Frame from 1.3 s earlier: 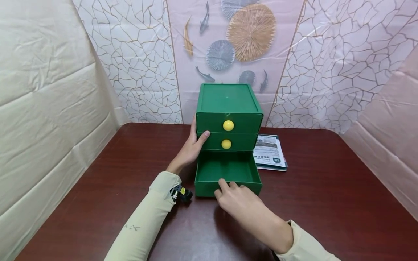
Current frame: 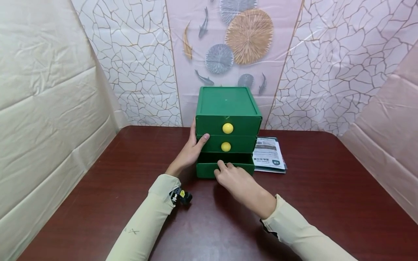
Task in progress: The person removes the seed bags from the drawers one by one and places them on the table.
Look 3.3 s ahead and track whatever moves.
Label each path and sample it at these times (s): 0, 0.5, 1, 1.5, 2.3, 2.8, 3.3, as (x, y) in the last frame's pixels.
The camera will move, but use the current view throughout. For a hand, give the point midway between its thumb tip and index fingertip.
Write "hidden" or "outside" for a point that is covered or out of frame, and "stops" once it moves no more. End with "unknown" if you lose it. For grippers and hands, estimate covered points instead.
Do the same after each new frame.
right hand: (227, 175) (226, 168) (228, 165) (228, 164) (227, 164) (223, 168) unknown

